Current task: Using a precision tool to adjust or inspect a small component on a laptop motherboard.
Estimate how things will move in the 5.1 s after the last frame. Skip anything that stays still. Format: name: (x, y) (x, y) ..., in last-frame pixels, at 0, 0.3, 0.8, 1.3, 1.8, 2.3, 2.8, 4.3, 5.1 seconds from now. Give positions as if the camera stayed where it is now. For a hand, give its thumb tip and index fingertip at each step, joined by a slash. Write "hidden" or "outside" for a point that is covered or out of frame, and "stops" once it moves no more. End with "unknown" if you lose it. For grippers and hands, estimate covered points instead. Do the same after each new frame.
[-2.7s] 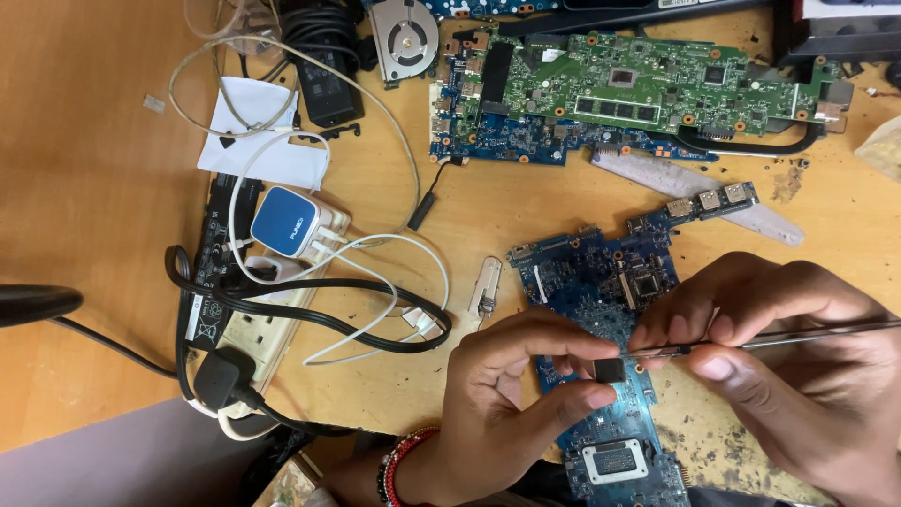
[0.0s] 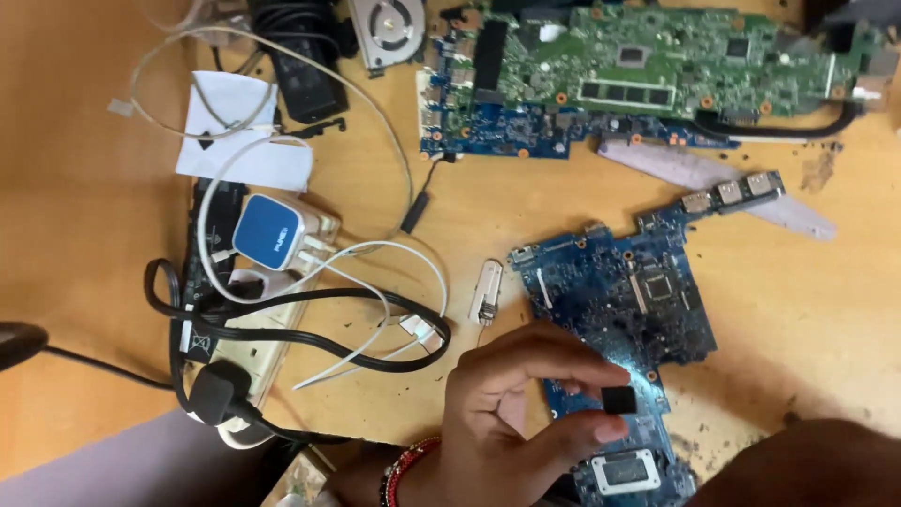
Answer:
small black square chip: (619, 400) (597, 391) (592, 381) (597, 380) (631, 359) (633, 353) (603, 378) (601, 386) (603, 393)
long metal tweezers: hidden (831, 406) (770, 443) (762, 449) (791, 439) (793, 437) (781, 450) (778, 457) (782, 462)
left hand: (625, 415)/(620, 371) (603, 406)/(597, 366) (589, 400)/(592, 358) (593, 399)/(595, 356) (579, 394)/(556, 380) (520, 369)/(525, 259) (548, 381)/(593, 353) (576, 393)/(623, 361) (582, 403)/(620, 370)
right hand: outside/(708, 484) (743, 376)/(738, 349) (608, 387)/(618, 350) (600, 390)/(601, 361) (628, 370)/(646, 337) (634, 366)/(652, 331) (609, 390)/(620, 357) (612, 398)/(612, 362) (617, 404)/(611, 368)

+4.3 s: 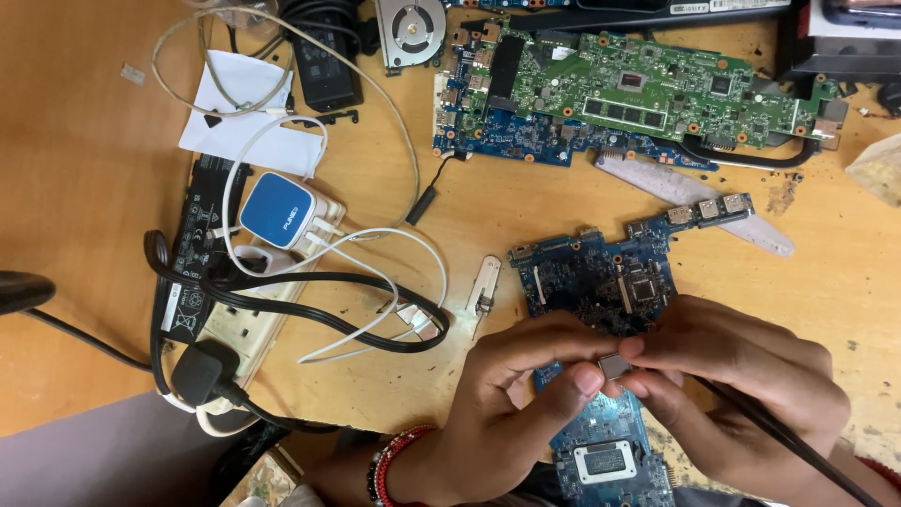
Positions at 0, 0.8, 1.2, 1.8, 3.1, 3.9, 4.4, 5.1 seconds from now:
left hand: (595, 368)/(633, 345) (601, 376)/(631, 353) (601, 379)/(632, 353) (600, 379)/(628, 355) (592, 369)/(623, 368) (599, 384)/(628, 362) (610, 398)/(626, 368) (596, 390)/(610, 354)

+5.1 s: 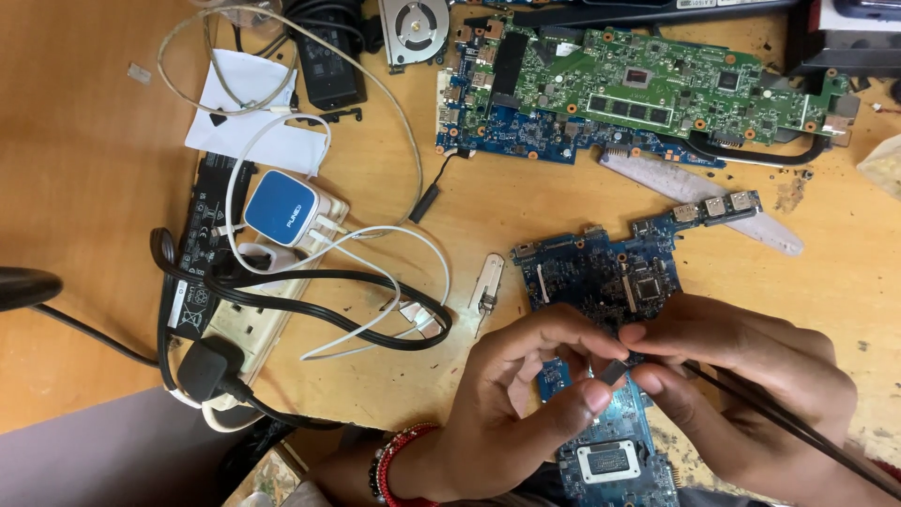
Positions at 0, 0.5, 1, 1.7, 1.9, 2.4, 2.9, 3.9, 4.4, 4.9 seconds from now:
small black square chip: (612, 373) (609, 363) (613, 360) (628, 354) (632, 349) (635, 342) (637, 337) (618, 358) (613, 362) (621, 361)
long metal tweezers: (777, 415) (776, 416) (774, 416) (781, 414) (783, 410) (793, 406) (793, 405) (780, 412) (776, 413) (779, 399)
left hand: (602, 388)/(616, 353) (601, 380)/(603, 347) (604, 376)/(604, 344) (607, 379)/(611, 342) (608, 380)/(612, 342) (606, 375)/(613, 337) (605, 375)/(615, 339) (594, 361)/(610, 355) (603, 375)/(629, 358) (601, 374)/(630, 355)
right hand: (636, 378)/(635, 338) (629, 381)/(635, 341) (612, 381)/(625, 344) (632, 373)/(645, 337) (639, 367)/(652, 331) (639, 358)/(657, 321) (636, 356)/(653, 318) (616, 378)/(622, 339) (615, 385)/(620, 342) (642, 375)/(631, 340)

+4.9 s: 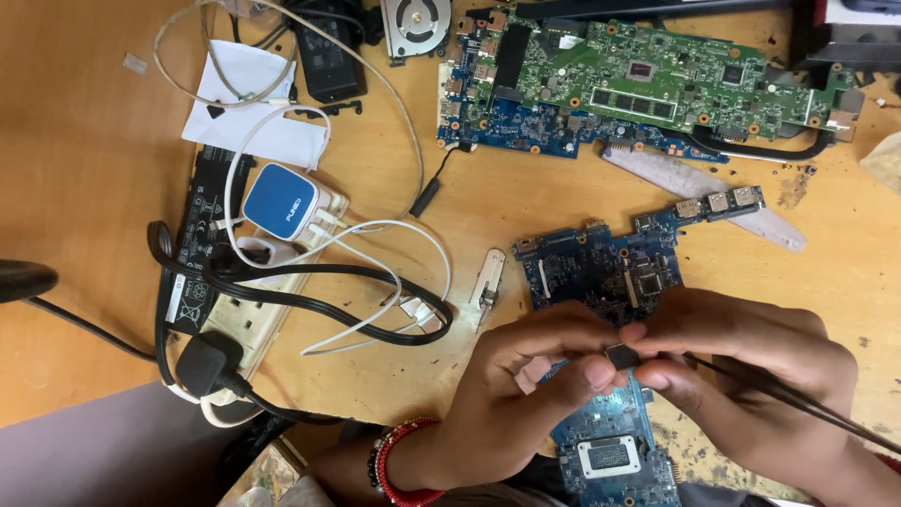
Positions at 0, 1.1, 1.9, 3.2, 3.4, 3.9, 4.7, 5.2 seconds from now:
small black square chip: (622, 356) (613, 360) (608, 339) (607, 345) (609, 345) (610, 346) (614, 348) (607, 351)
long metal tweezers: (781, 394) (775, 407) (790, 386) (763, 403) (762, 406) (758, 408) (760, 410) (752, 416)
left hand: (602, 369)/(632, 350) (603, 372)/(627, 347) (598, 357)/(624, 329) (596, 358)/(625, 331) (600, 359)/(625, 333) (599, 358)/(628, 331) (596, 358)/(621, 345) (599, 354)/(615, 334)
right hand: (643, 370)/(632, 335) (635, 370)/(626, 327) (706, 332)/(709, 308) (679, 386)/(654, 357) (677, 387)/(651, 356) (663, 387)/(642, 354) (666, 384)/(644, 355) (656, 387)/(640, 356)

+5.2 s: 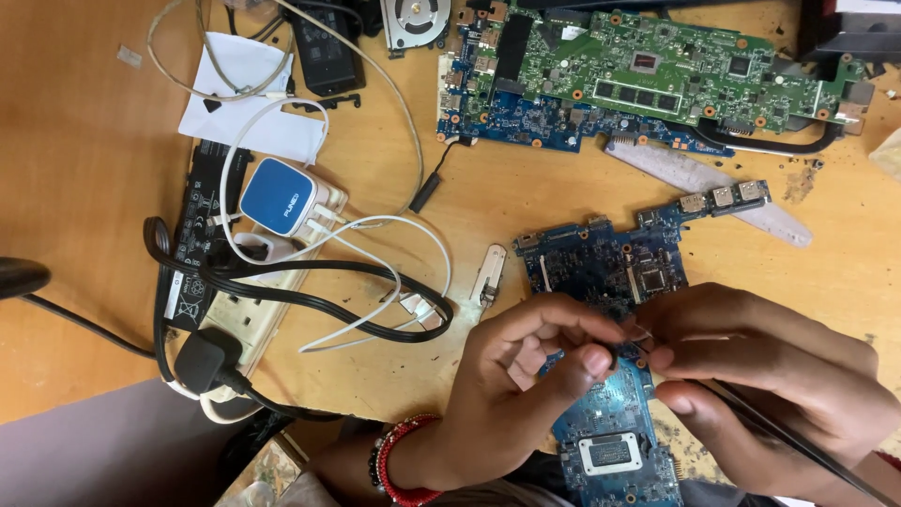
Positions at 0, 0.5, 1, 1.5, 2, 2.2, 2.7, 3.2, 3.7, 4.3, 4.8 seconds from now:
long metal tweezers: (760, 420) (753, 427) (741, 428) (749, 421) (750, 423) (751, 423) (758, 423) (759, 426) stops
left hand: (603, 355)/(619, 334) (586, 339)/(599, 335) (582, 343)/(590, 339) (604, 369)/(600, 327) (613, 383)/(602, 336) (611, 377)/(606, 335) (609, 373)/(609, 334) (608, 374)/(603, 331) (607, 375)/(600, 332) stops
right hand: (662, 390)/(645, 358) (659, 395)/(643, 364) (632, 414)/(640, 369) (650, 396)/(645, 356) (648, 397)/(643, 356) (644, 398)/(639, 353) (667, 393)/(650, 352) stops

